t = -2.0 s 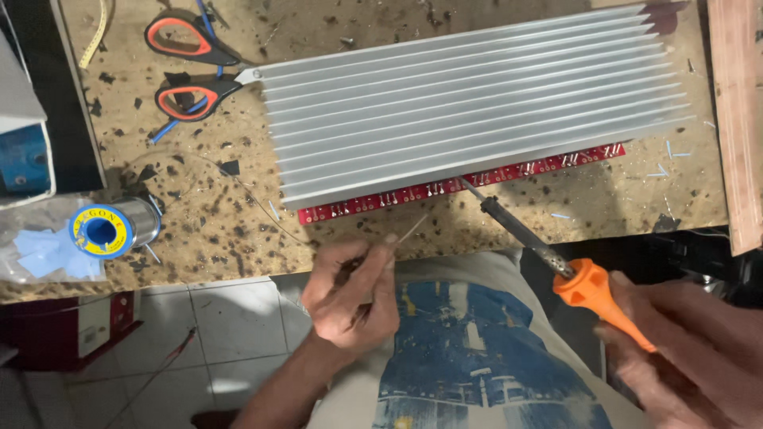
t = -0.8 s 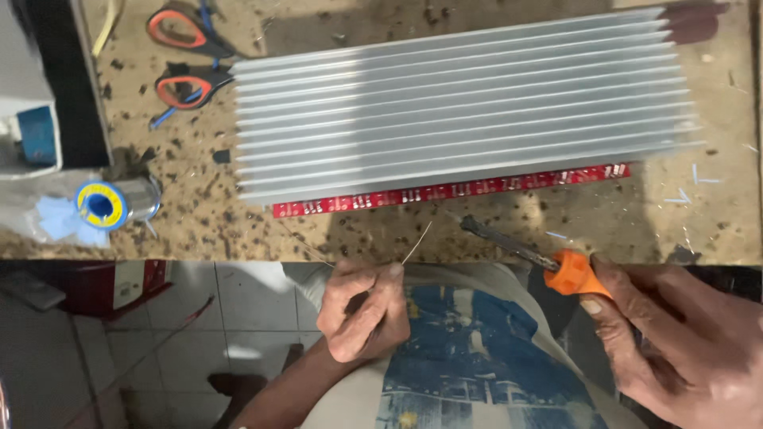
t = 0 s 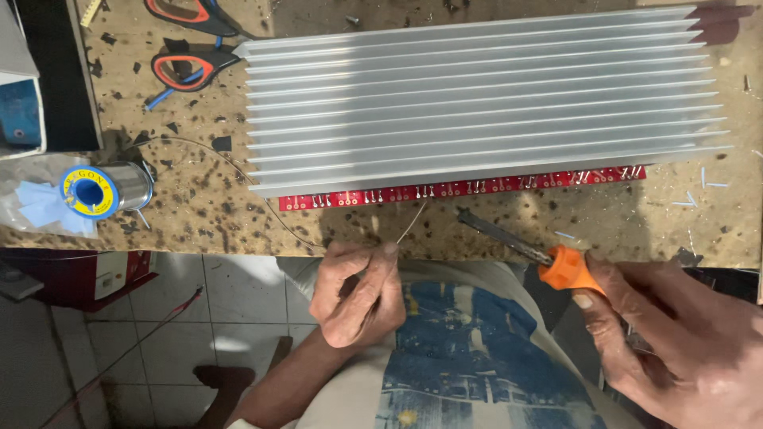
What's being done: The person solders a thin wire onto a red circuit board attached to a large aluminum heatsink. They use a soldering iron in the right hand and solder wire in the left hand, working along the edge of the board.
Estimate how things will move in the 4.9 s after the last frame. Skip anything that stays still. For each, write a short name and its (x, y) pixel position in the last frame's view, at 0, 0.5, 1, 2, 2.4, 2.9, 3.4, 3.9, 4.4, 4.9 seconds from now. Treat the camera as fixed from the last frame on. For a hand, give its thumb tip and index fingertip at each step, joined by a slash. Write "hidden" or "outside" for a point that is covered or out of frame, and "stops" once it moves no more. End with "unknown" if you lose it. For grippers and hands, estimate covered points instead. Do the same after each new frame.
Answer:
orange-handled soldering iron: (564, 268) (558, 267) (547, 281) (535, 292) stops
thin solder wire strand: (398, 242) (396, 240) (393, 235) (395, 232) (396, 229) (386, 238) (397, 229) (398, 227) (398, 224) (402, 222)
left hand: (387, 251)/(386, 248) (384, 250)/(385, 246) (380, 241)/(384, 242) (377, 238)/(386, 239) (380, 236)/(390, 235) (371, 238)/(375, 243) (381, 236)/(386, 238) (382, 232)/(388, 233) (380, 231)/(388, 232) (387, 229)/(392, 230)
right hand: (588, 303)/(592, 259) (581, 305)/(587, 266) (572, 340)/(568, 274) (554, 340)/(562, 298) (554, 343)/(564, 299) (548, 348)/(558, 304) (542, 347)/(553, 306) (545, 341)/(563, 308) (550, 350)/(550, 309) (547, 344)/(556, 300)

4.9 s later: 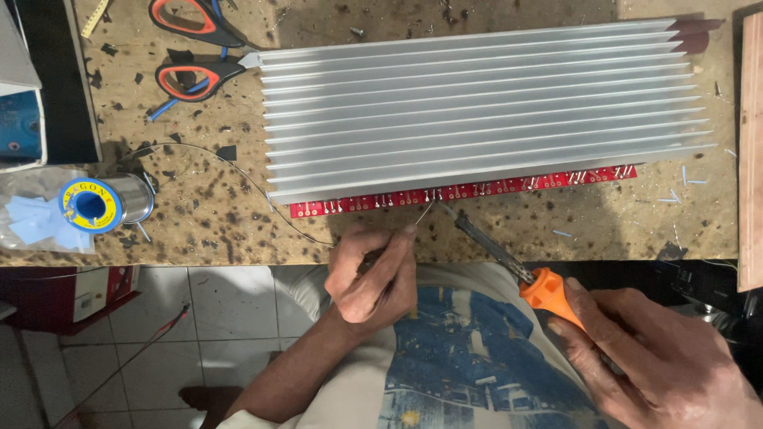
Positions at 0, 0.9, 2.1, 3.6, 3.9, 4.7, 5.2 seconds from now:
orange-handled soldering iron: (542, 288) (561, 294) (547, 284) (622, 271) (623, 262) (609, 278) (604, 279)
thin solder wire strand: (416, 224) (406, 236) (413, 240) (465, 234) (471, 227) stops
left hand: (400, 233)/(408, 232) (388, 243)/(400, 241) (398, 243)/(406, 244) (452, 235)/(453, 226) (458, 228)/(457, 219) stops
right hand: (561, 336)/(567, 293) (575, 337)/(587, 292) (566, 333)/(570, 290) (647, 317)/(651, 257) (648, 306)/(655, 254) (647, 336)/(642, 272) (636, 334)/(641, 273)

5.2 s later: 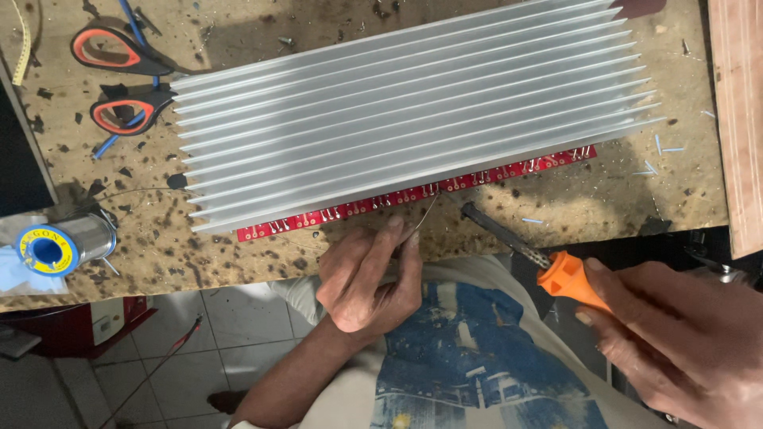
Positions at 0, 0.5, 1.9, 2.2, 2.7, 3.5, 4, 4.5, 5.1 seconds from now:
thin solder wire strand: (415, 230) (417, 227) (414, 227) (416, 225) (418, 223) (421, 215) (422, 212) (421, 231) (395, 245)
left hand: (407, 232)/(394, 229) (408, 228)/(399, 224) (413, 224)/(407, 219) (412, 221)/(407, 218) (414, 220)/(408, 217) (416, 213)/(413, 211) (423, 213)/(417, 211) (414, 226)/(416, 225) (374, 253)/(382, 247)
right hand: (597, 328)/(593, 266) (596, 335)/(590, 274) (593, 367)/(580, 321) (590, 361)/(584, 324) (597, 364)/(588, 320) (587, 340)/(582, 318) (584, 332)/(593, 309) (584, 331)/(592, 290) (583, 351)/(583, 324)

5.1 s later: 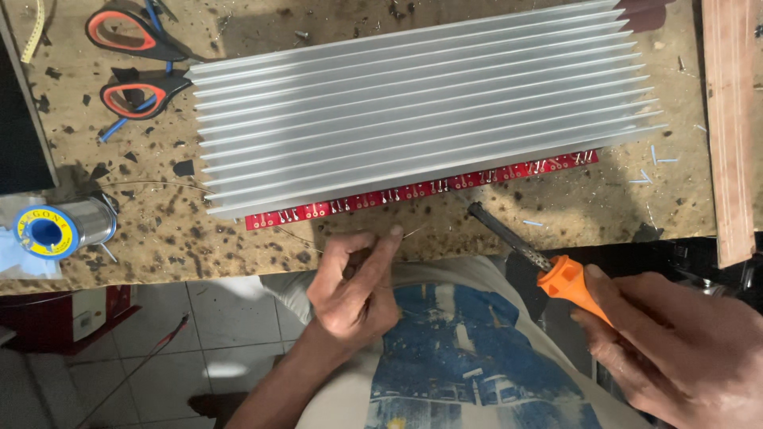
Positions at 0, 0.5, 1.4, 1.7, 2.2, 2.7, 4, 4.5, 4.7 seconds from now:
orange-handled soldering iron: (560, 278) (560, 278) (576, 283) (568, 283) (555, 279) stops
thin solder wire strand: (405, 236) (398, 247) (403, 250) (399, 233) (408, 216) (412, 215) stops
left hand: (383, 244)/(394, 237) (378, 258)/(389, 245) (380, 249)/(388, 247) (383, 238)/(387, 240) (392, 224)/(396, 226) (399, 221)/(398, 226) stops
right hand: (586, 344)/(588, 317) (591, 339)/(590, 321) (617, 351)/(602, 305) (603, 353)/(592, 320) (578, 337)/(592, 326) (588, 325)/(593, 303) (595, 314)/(604, 312) (575, 333)/(588, 320) (574, 327)/(591, 304)

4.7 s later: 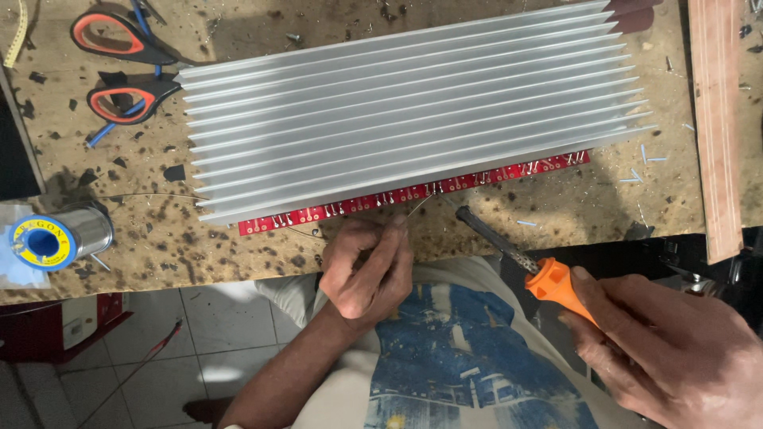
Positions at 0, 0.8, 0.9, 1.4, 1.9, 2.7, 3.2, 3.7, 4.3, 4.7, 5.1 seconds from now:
orange-handled soldering iron: (547, 280) (546, 281) (547, 280) (565, 287) (548, 289) (534, 289) stops
right hand: (569, 327)/(586, 304) (567, 335)/(588, 320) (570, 330)/(584, 298) (594, 344)/(598, 320) (576, 359)/(575, 330) (553, 343)/(566, 332) (552, 341)/(562, 317) (555, 342)/(567, 303) (554, 341)/(568, 296) stops

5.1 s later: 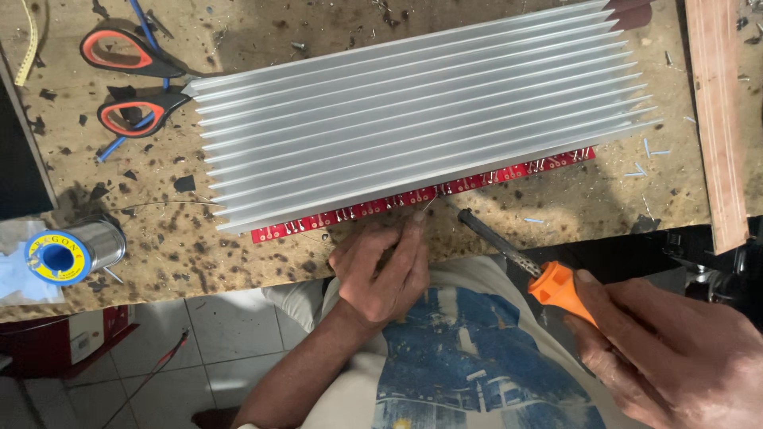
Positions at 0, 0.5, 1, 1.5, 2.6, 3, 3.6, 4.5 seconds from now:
thin solder wire strand: (423, 211) (422, 211) (411, 219) (412, 216) (417, 218) (419, 216) (418, 215) (409, 225)
left hand: (413, 218)/(418, 220) (412, 226)/(417, 227) (401, 225)/(404, 232) (395, 224)/(405, 225) (408, 219)/(409, 219) (408, 217)/(409, 218) (408, 217)/(411, 216) (402, 228)/(397, 227)
right hand: (571, 331)/(582, 288) (570, 332)/(581, 299) (579, 341)/(596, 294) (576, 333)/(597, 331) (569, 336)/(581, 288) (566, 331)/(580, 287) (565, 331)/(574, 296) (562, 334)/(573, 294)

